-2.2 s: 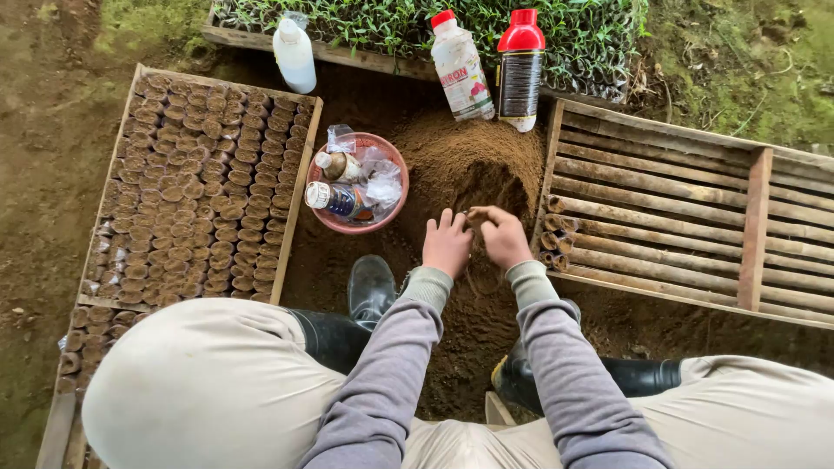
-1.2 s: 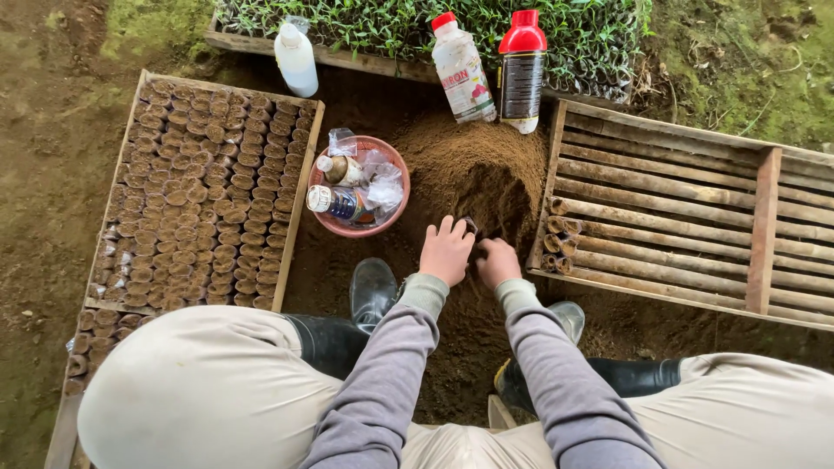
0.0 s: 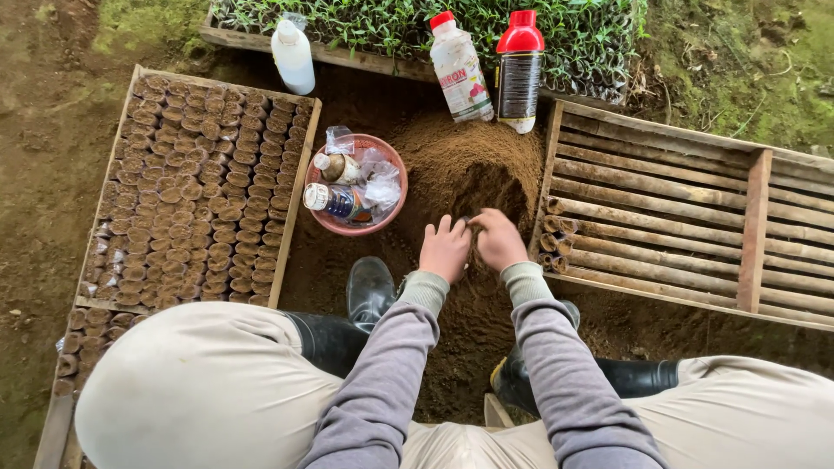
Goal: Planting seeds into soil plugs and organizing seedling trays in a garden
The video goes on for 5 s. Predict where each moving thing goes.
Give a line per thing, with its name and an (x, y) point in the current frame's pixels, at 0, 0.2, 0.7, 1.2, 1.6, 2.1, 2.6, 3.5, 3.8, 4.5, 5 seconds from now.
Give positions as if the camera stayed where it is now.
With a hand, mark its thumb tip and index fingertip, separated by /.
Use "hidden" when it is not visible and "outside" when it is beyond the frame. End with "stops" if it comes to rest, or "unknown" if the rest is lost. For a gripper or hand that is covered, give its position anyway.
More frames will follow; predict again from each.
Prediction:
right hand: (487, 231)/(470, 221) (489, 238)/(489, 223) (480, 237)/(480, 228) (483, 226)/(468, 221) (484, 236)/(468, 224) (478, 264)/(484, 250) (481, 227)/(480, 217) (495, 231)/(484, 221) (475, 276)/(479, 256) (482, 229)/(468, 221) (494, 232)/(481, 222)

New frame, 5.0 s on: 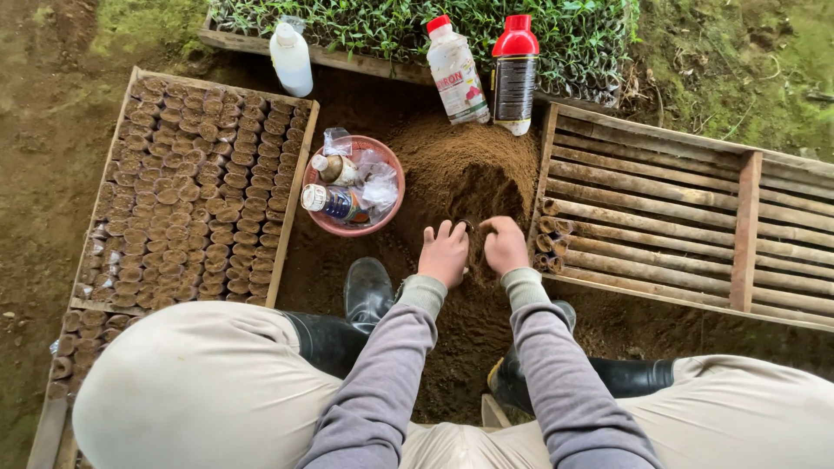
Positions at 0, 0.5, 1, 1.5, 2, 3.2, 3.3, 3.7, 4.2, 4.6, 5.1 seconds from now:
left hand: (465, 271)/(463, 235) (463, 273)/(462, 233) (464, 260)/(462, 232) (463, 266)/(458, 230) (464, 266)/(461, 229) (459, 258)/(459, 232) (459, 258)/(461, 230) (452, 249)/(457, 230) (450, 251)/(447, 230) (450, 246)/(446, 230) (459, 206)/(484, 227)
right hand: (493, 234)/(480, 224) (469, 273)/(471, 261) (473, 233)/(467, 220) (488, 241)/(473, 228) (486, 242)/(476, 234) (477, 242)/(469, 233) (481, 243)/(470, 232) (482, 243)/(468, 222) (468, 241)/(468, 220) (472, 236)/(470, 221) (471, 240)/(469, 213)

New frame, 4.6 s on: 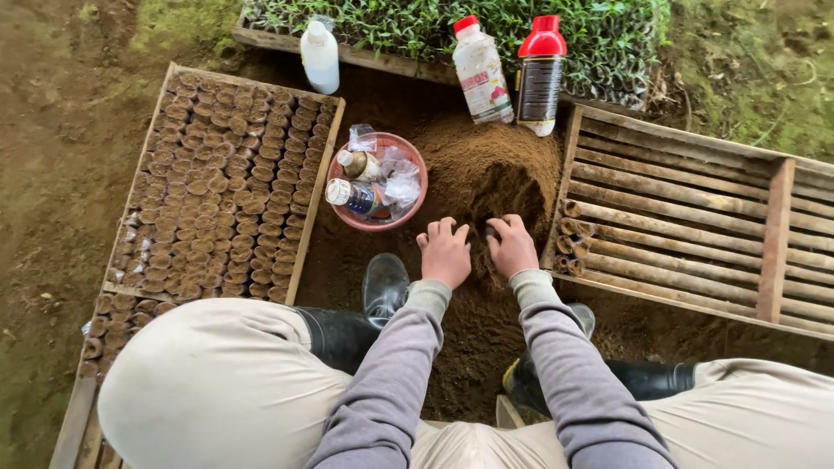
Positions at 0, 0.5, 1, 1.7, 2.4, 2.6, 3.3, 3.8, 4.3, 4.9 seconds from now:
small plastic sleeve filled with soil: (470, 237) (496, 232) (503, 237) (503, 240) (500, 236) (504, 237) (529, 226) (635, 230) (633, 207) (603, 193)
left hand: (468, 245)/(464, 229) (478, 205)/(502, 227) (477, 186)/(497, 214) (479, 182)/(499, 217) (479, 191)/(497, 205) (473, 188)/(494, 218) (488, 200)/(521, 213) (528, 202)/(539, 223) (533, 198)/(537, 221) (516, 186)/(526, 212)
right hand: (489, 236)/(488, 221) (490, 239)/(489, 212) (479, 250)/(482, 213) (476, 253)/(484, 208) (478, 250)/(490, 204) (479, 249)/(486, 203) (500, 221)/(515, 200) (597, 233)/(610, 220) (599, 216)/(611, 206) (580, 215)/(587, 203)

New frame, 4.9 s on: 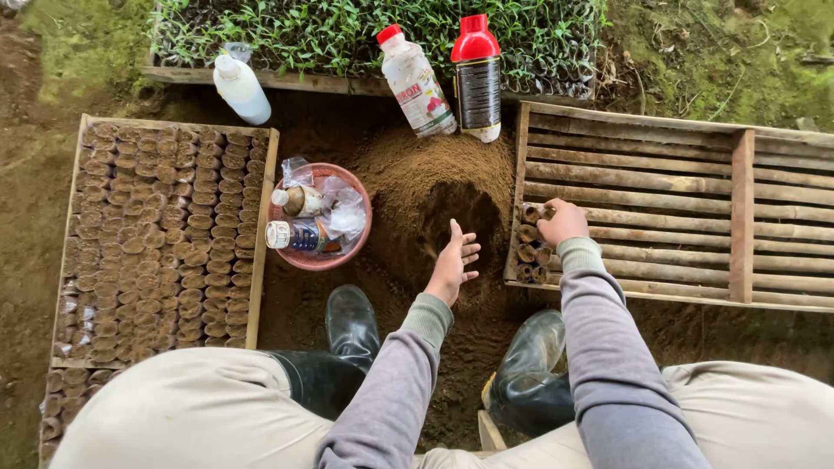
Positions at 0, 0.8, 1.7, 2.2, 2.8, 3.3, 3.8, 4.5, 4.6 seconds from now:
small plastic sleeve filled with soil: (549, 212) (540, 215) (536, 229) (533, 238) stops
small clear plastic sleeve: hidden hidden hidden hidden hidden hidden (355, 214) (494, 241) (501, 247)
left hand: (455, 220)/(475, 237) (453, 223)/(470, 238) (467, 227)/(471, 237) (433, 217)/(404, 192) (321, 259)/(304, 208) (293, 254)/(273, 225) (340, 249)/(313, 197) (466, 312)/(481, 220) (457, 317)/(467, 233)
right hand: (539, 223)/(545, 209) (534, 223)/(539, 207) (533, 209)/(546, 190) (443, 256)/(453, 233) (399, 244)/(405, 231) (324, 220)/(319, 206) (373, 223)/(376, 210) (509, 247)/(528, 205) (514, 256)/(526, 225)

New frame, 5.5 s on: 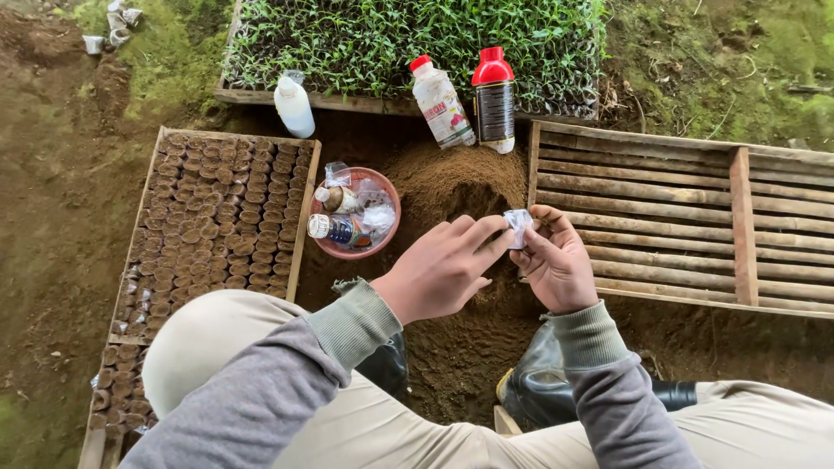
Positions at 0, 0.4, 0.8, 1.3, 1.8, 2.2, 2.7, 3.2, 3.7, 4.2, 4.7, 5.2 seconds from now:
small clear plastic sleeve: (516, 228) (511, 233) (512, 237) (510, 240) (504, 244) (501, 248) (493, 250) (457, 232) (449, 223) (444, 219) stops
left hand: (484, 276)/(514, 233) (483, 286)/(518, 239) (479, 291)/(515, 240) (485, 296)/(516, 243) (481, 299)/(499, 256) (475, 307)/(498, 259) (470, 311)/(493, 258) (441, 300)/(456, 242) (443, 278)/(451, 232) (444, 272)/(445, 227) (442, 268)/(444, 228) (437, 267)/(442, 227)
right hand: (531, 232)/(535, 211) (525, 238)/(526, 217) (521, 242)/(520, 221) (515, 244)/(514, 221) (517, 241)/(518, 223) (518, 240)/(517, 225) (512, 241)/(513, 227) (485, 271)/(486, 265) (474, 265)/(483, 253) (498, 276)/(506, 276) (497, 273)/(519, 255) (506, 235)/(510, 220)

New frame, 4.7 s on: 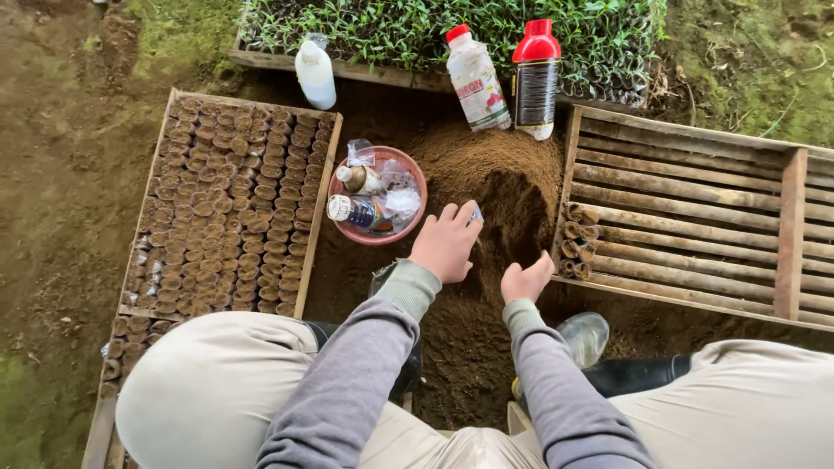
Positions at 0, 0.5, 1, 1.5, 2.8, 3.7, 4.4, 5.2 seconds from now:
small clear plastic sleeve: (474, 214) (473, 214) (473, 218) (465, 217) (476, 223) (494, 215) (493, 217) (487, 220)
left hand: (469, 266)/(475, 223) (464, 264)/(472, 222) (469, 270)/(473, 226) (461, 270)/(464, 224) (468, 242)/(475, 234) (488, 230)/(486, 230) (486, 233)/(487, 233) (482, 234)/(483, 233)
right hand: (520, 269)/(545, 251) (535, 231)/(540, 215) (509, 235)/(519, 215) (483, 277)/(481, 268) (492, 215)/(498, 207) (502, 219)/(500, 204) (505, 224)/(493, 200) (512, 227)/(526, 232)

